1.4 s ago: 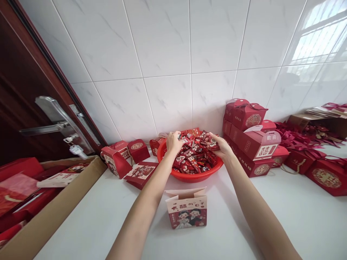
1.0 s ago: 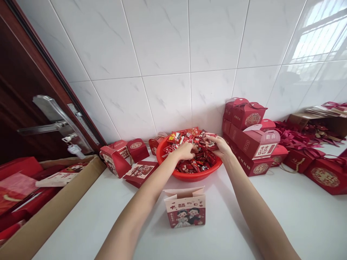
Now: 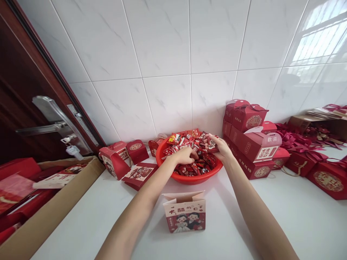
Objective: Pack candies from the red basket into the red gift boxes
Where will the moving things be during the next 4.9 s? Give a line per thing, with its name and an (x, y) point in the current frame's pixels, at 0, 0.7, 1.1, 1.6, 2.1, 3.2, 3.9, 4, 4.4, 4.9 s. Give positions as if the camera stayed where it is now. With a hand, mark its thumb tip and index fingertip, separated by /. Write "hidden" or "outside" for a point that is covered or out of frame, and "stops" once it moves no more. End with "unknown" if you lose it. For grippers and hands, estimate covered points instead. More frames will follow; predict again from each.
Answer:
handful of red wrapped candies: (211, 144) (212, 143) (211, 144) (209, 141) (206, 141) (205, 142) (204, 146) (205, 147) (204, 169) (199, 214)
small red and gold wrapped candy: hidden hidden hidden hidden hidden hidden (171, 194) (171, 194) (177, 188) (160, 191)
left hand: (191, 160)/(199, 161) (185, 150)/(187, 152) (197, 170)/(202, 170) (199, 146)/(194, 147) (192, 137)/(195, 148) (183, 145)/(187, 144) (174, 173)/(176, 174) (174, 187)/(177, 190) (175, 189)/(178, 191) (159, 194)/(160, 192)
right hand: (206, 134)/(206, 136) (205, 133)/(207, 136) (205, 133)/(208, 138) (200, 142)/(204, 143) (196, 146)/(201, 141) (197, 147)/(198, 140) (192, 154)/(195, 147) (192, 155)/(194, 149) (192, 176)/(188, 172) (195, 208)/(195, 220)

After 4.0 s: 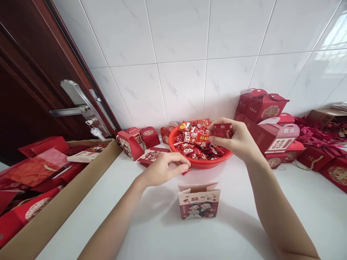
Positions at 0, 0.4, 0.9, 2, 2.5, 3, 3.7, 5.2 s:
cream and red gift box with cartoon wedding couple: (199, 203) (199, 203) (199, 203) (199, 176) (198, 175) (195, 175) (195, 177) (193, 168)
handful of red wrapped candies: (221, 131) (220, 149) (213, 187) (209, 154) (209, 153) (210, 143) (203, 142) hidden
small red and gold wrapped candy: (186, 171) (186, 171) (177, 168) (189, 166) hidden hidden hidden hidden
left hand: (189, 166)/(190, 169) (185, 172)/(187, 174) (176, 170)/(175, 169) (193, 167)/(199, 163) (187, 160)/(199, 155) (189, 155)/(192, 156) (193, 167)/(195, 152) (177, 149)/(177, 149)
right hand: (208, 138)/(209, 133) (208, 155)/(205, 151) (209, 183)/(209, 191) (203, 159)/(205, 159) (206, 157)/(203, 158) (194, 146)/(204, 149) (196, 136)/(197, 139) (196, 141)/(207, 154)

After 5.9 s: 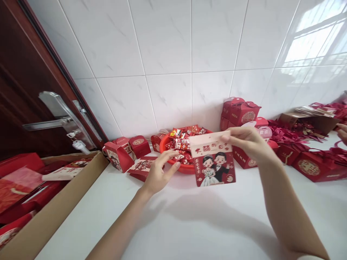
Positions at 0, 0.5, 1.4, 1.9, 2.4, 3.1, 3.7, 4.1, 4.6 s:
cream and red gift box with cartoon wedding couple: (213, 160) (322, 160) (288, 161) stops
dark red gift box with traditional couple picture: (141, 168) (141, 168) (141, 168) (141, 168) (149, 169) (160, 197) (183, 195) (186, 199) (186, 199)
left hand: (179, 162)/(180, 155) (184, 166)/(186, 164) (185, 168)/(187, 166) (143, 159)/(148, 158) (137, 170)/(137, 169) (154, 166)/(157, 167) (177, 165)/(178, 167) (179, 163)/(184, 163) (186, 154)/(186, 155)
right hand: (221, 138)/(224, 146) (341, 145)/(344, 154) unknown

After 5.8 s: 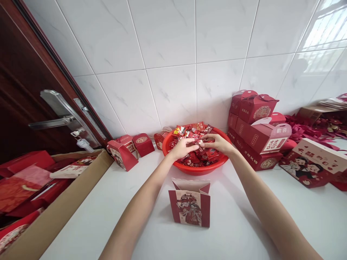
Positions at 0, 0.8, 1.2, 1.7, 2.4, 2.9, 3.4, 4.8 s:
left hand: (200, 147)/(200, 142) (202, 160)/(202, 147) (204, 153)/(202, 145) (195, 142)/(192, 132) (195, 140)/(190, 129) (194, 140)/(187, 128) (190, 132)/(191, 134) (191, 141)/(191, 137)
right hand: (200, 144)/(200, 141) (200, 135)/(204, 143) (201, 133)/(198, 138) (204, 137)/(205, 134) (209, 137)/(212, 131) (205, 133)/(204, 129) (210, 130)/(214, 130) (210, 133)/(211, 132)

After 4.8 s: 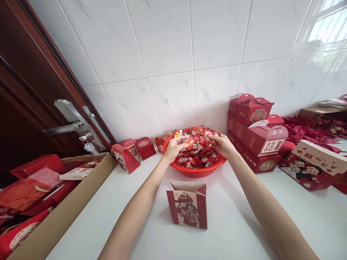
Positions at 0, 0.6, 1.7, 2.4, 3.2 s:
dark red gift box with traditional couple picture: (188, 206) (188, 206) (190, 190) (196, 199) (196, 199)
handful of red candy packets: (213, 139) (211, 142) (199, 155) (227, 139) (220, 140)
left hand: (189, 144)/(190, 140) (193, 149)/(193, 144) (186, 179)/(189, 165) (177, 158)/(182, 157) (182, 158)/(182, 159)
right hand: (207, 136)/(209, 135) (204, 140)/(203, 139) (192, 160)/(192, 155) (218, 141)/(218, 138) (208, 145)/(210, 143)

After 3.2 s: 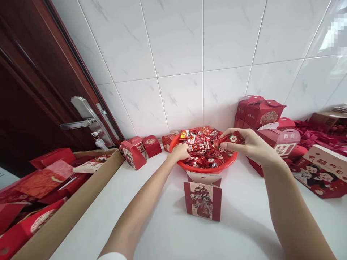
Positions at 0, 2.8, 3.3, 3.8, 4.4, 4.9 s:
handful of red candy packets: (230, 141) (233, 161) (233, 160) (227, 159) (235, 173) (228, 168)
right hand: (218, 145)/(219, 143) (221, 168)/(219, 162) (222, 167)/(219, 161) (216, 166)/(215, 160) (229, 181)/(224, 177) (218, 170)/(218, 166)

